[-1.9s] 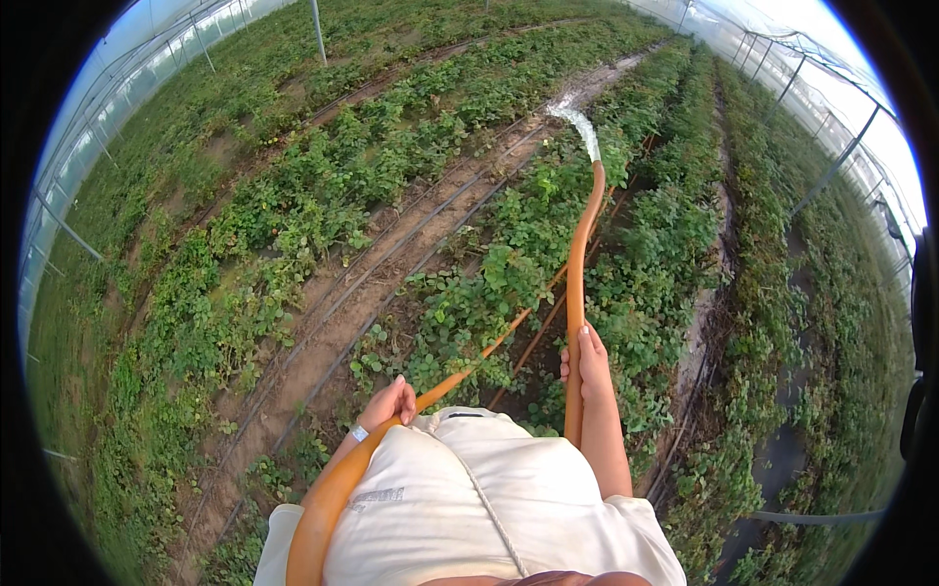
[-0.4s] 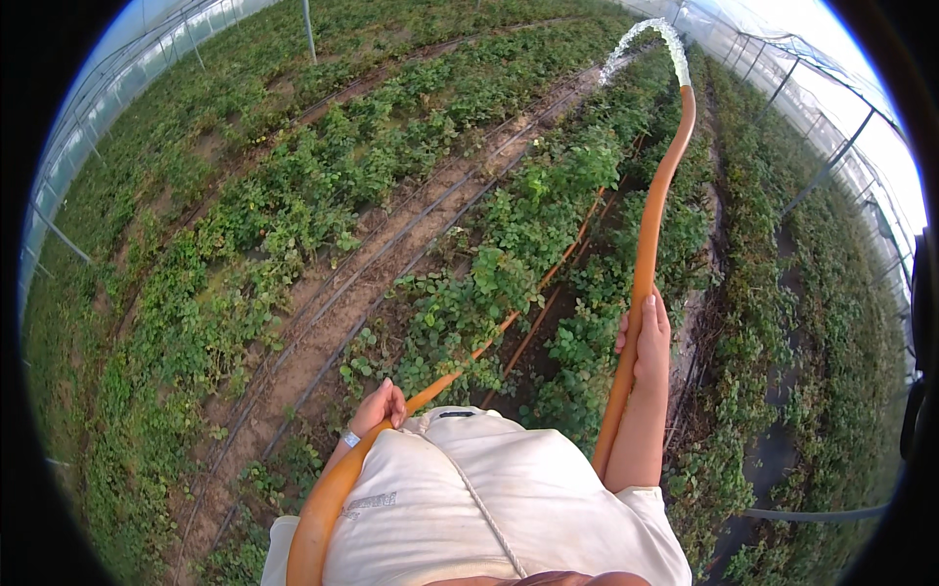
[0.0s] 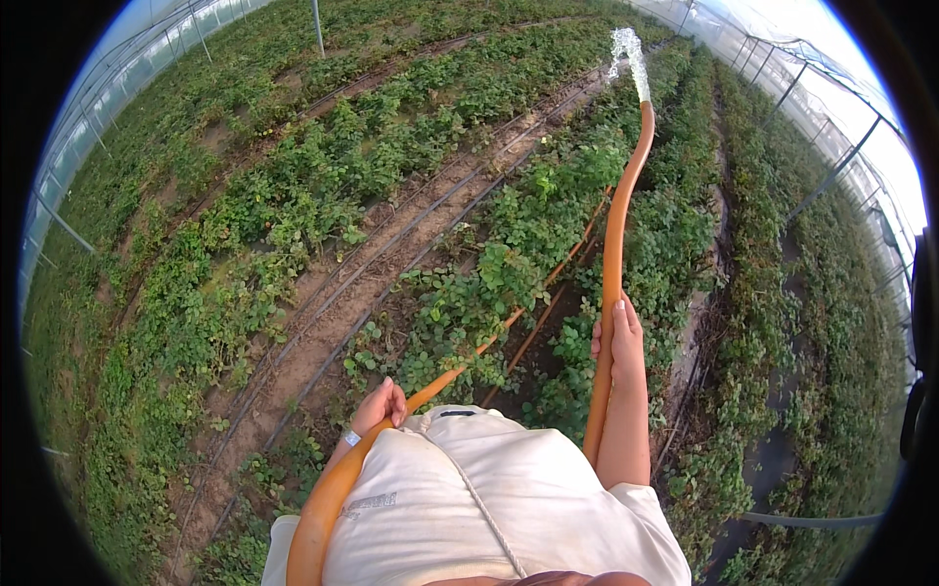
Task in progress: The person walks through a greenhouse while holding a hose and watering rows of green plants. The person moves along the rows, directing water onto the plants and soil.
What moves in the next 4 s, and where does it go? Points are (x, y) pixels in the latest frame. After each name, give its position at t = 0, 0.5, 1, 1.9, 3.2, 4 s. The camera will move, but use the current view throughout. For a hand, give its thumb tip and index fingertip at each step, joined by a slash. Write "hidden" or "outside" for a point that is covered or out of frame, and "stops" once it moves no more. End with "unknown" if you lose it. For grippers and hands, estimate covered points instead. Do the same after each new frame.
orange garden hose: (612, 278) (560, 299) (534, 334) (623, 320) (552, 337) (536, 355)
right hand: (619, 300)/(612, 287) (569, 326)/(565, 316) (546, 373)/(543, 361) (628, 348)/(624, 334) (560, 369)/(554, 357) (551, 394)/(547, 384)

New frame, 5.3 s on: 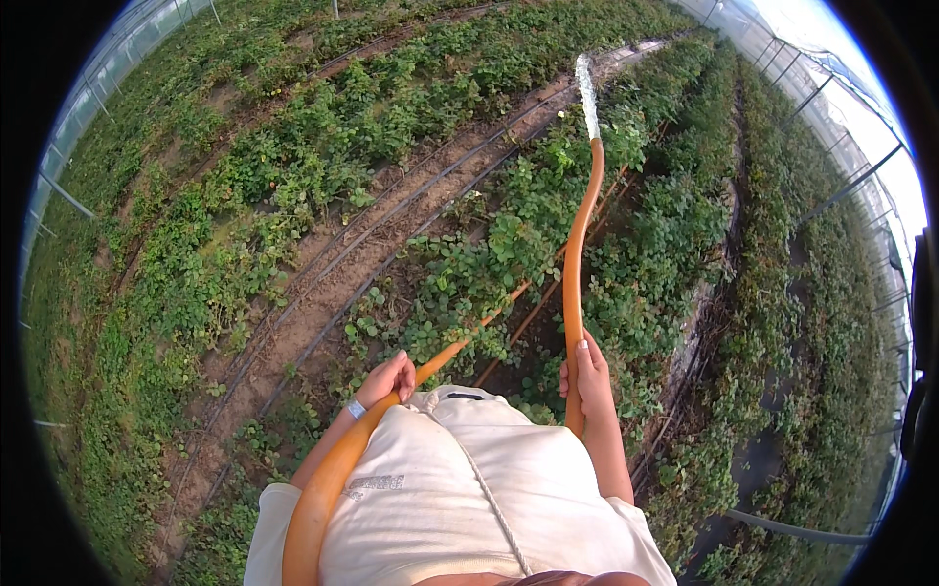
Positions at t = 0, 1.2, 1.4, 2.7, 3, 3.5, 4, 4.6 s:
orange garden hose: (572, 308) (520, 365) (542, 370) (559, 82) (531, 79) (501, 110) (485, 160) (449, 189)
left hand: (399, 350)/(408, 382) (415, 352)/(419, 384) (416, 353)/(420, 385) (325, 390)/(346, 420) (328, 392)/(349, 422) (334, 387)/(354, 417) (338, 385)/(357, 416) (340, 390)/(360, 421)
right hand: (581, 342)/(576, 327) (539, 411)/(535, 398) (559, 413)/(555, 401) (593, 99)/(582, 111) (566, 100)/(554, 111) (535, 128)/(522, 130) (512, 173)/(499, 169) (474, 205)/(465, 196)

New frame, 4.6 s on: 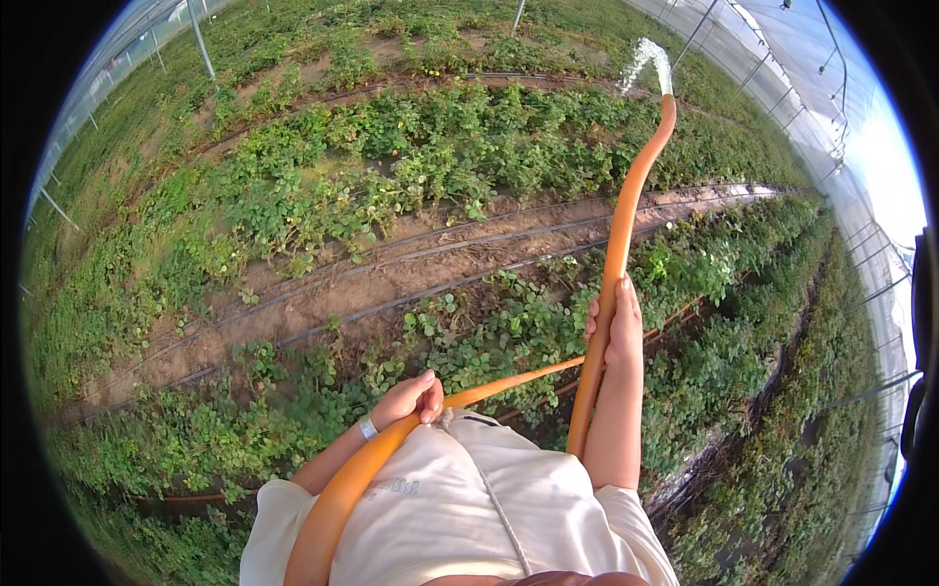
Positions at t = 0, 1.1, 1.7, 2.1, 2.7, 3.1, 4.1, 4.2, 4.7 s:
orange garden hose: (616, 258) (531, 276) (471, 276) (441, 287) (375, 310) (351, 327) (281, 331) (278, 329) (260, 334)
left hand: (428, 369)/(430, 405) (433, 380)/(436, 417) (425, 378)/(432, 415) (419, 378)/(428, 413) (351, 303)/(376, 287) (328, 307)/(351, 299) (288, 341)/(306, 331) (286, 342)/(301, 330) (268, 350)/(280, 338)
right hand: (624, 279)/(613, 267) (541, 304)/(533, 288) (492, 313)/(482, 300) (467, 317)/(456, 305) (418, 336)/(401, 328) (400, 344)/(383, 340) (366, 363)/(350, 361) (364, 363)/(349, 359) (348, 364)/(339, 366)

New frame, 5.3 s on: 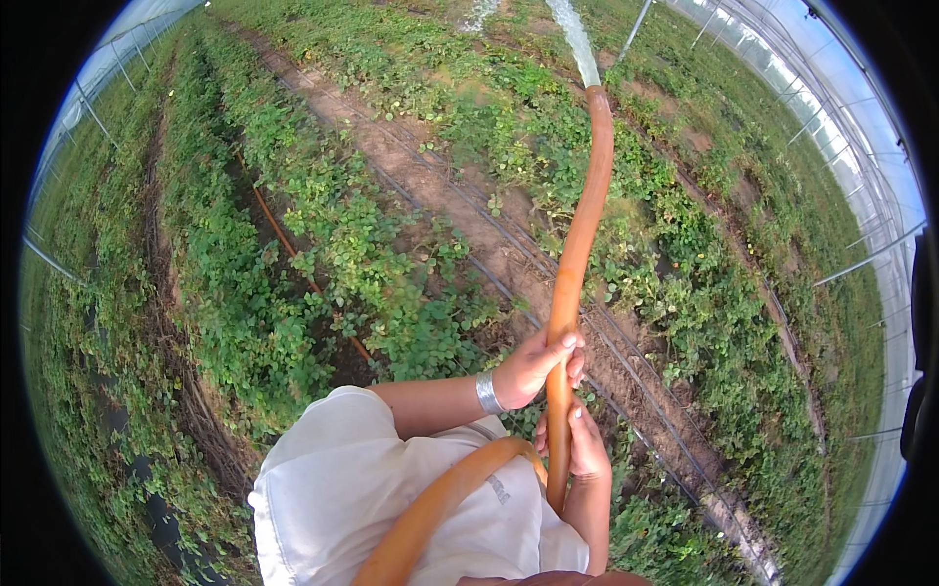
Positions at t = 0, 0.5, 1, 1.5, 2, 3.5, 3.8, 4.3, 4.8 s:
orange garden hose: (563, 315) (567, 322) (582, 337) (601, 399) (624, 432) (683, 576) (686, 584) (688, 565) (662, 505)
left hand: (570, 335)/(581, 343) (573, 334)/(584, 349) (586, 350)/(598, 361) (586, 364)/(595, 368) (595, 387)/(600, 390) (611, 405)/(619, 411) (612, 406)/(620, 414) (607, 407)/(616, 415) (598, 402)/(608, 409)
right hand: (577, 406)/(553, 384) (572, 412)/(560, 388) (582, 422)/(574, 399) (599, 441)/(593, 420) (617, 465)/(615, 447) outside/(674, 578) outside/(678, 585) (674, 578)/(681, 565) (651, 522)/(654, 507)

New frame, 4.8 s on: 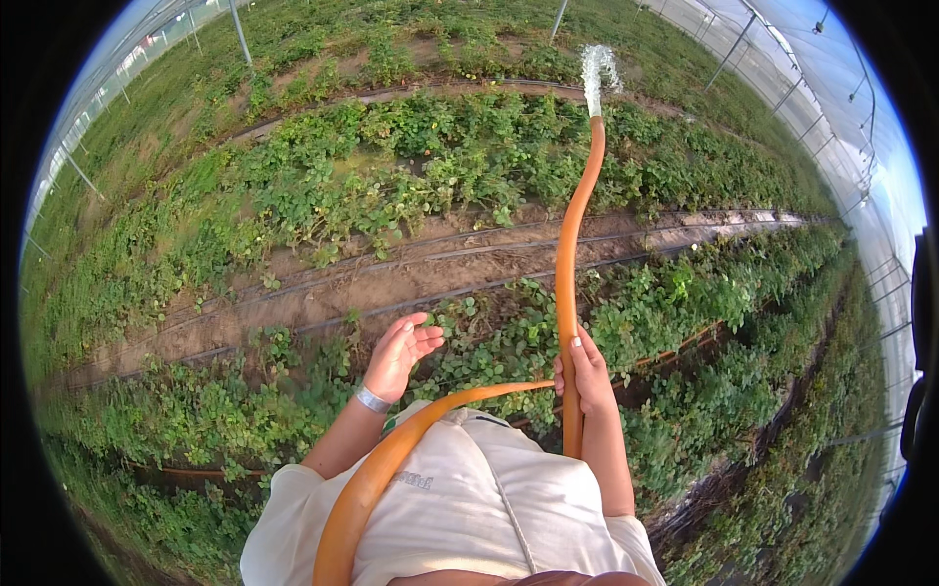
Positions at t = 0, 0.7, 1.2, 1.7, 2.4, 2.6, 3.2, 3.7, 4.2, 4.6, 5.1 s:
orange garden hose: (566, 314) (457, 322) (395, 329) (357, 339) (325, 342) (318, 343) (317, 345) (352, 327) (453, 321) (545, 397) (542, 460)
left hand: (405, 324)/(425, 316) (386, 333)/(403, 324) (352, 344)/(368, 335) (332, 349)/(347, 339) (318, 347)/(332, 337) (315, 347)/(330, 337) (312, 348)/(326, 341) (329, 342)/(345, 334) (383, 321)/(402, 316) (464, 318)/(480, 320) (475, 380)/(476, 400)
right hand: (573, 335)/(567, 321) (483, 356)/(475, 340) (429, 357)/(420, 340) (388, 357)/(376, 341) (355, 359)/(344, 345) (351, 362)/(339, 348) (345, 363)/(335, 347) (383, 349)/(377, 335) (481, 354)/(472, 340) (548, 444)/(545, 432) (528, 498)/(532, 486)

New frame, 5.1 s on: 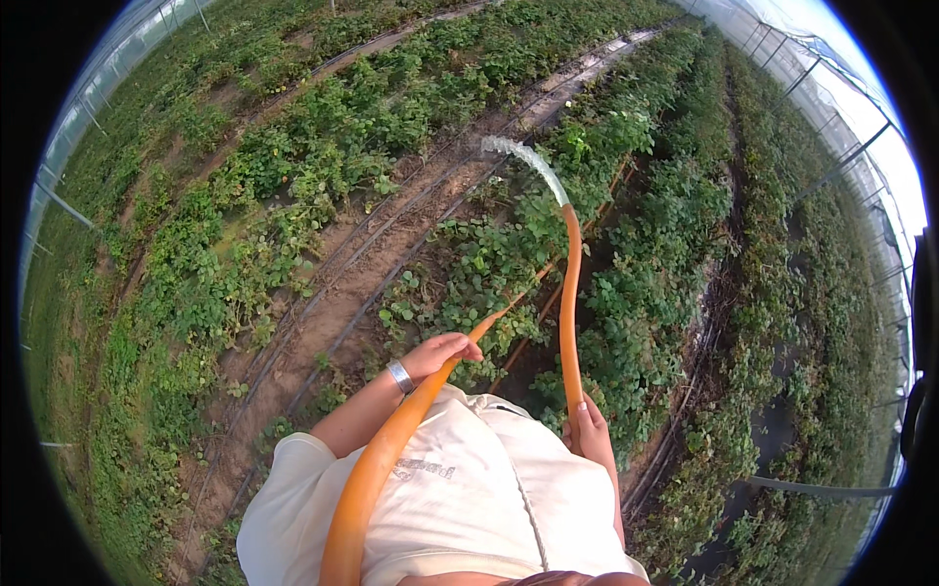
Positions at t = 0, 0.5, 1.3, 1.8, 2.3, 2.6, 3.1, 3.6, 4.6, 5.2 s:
orange garden hose: (569, 363) (594, 464) outside outside outside outside outside outside outside outside
left hand: (463, 337)/(476, 353) (466, 409)/(478, 437) (346, 542)/(353, 555) outside outside outside outside outside outside outside
right hand: (581, 402)/(576, 390) (591, 503)/(589, 482) outside outside outside outside outside outside outside unknown

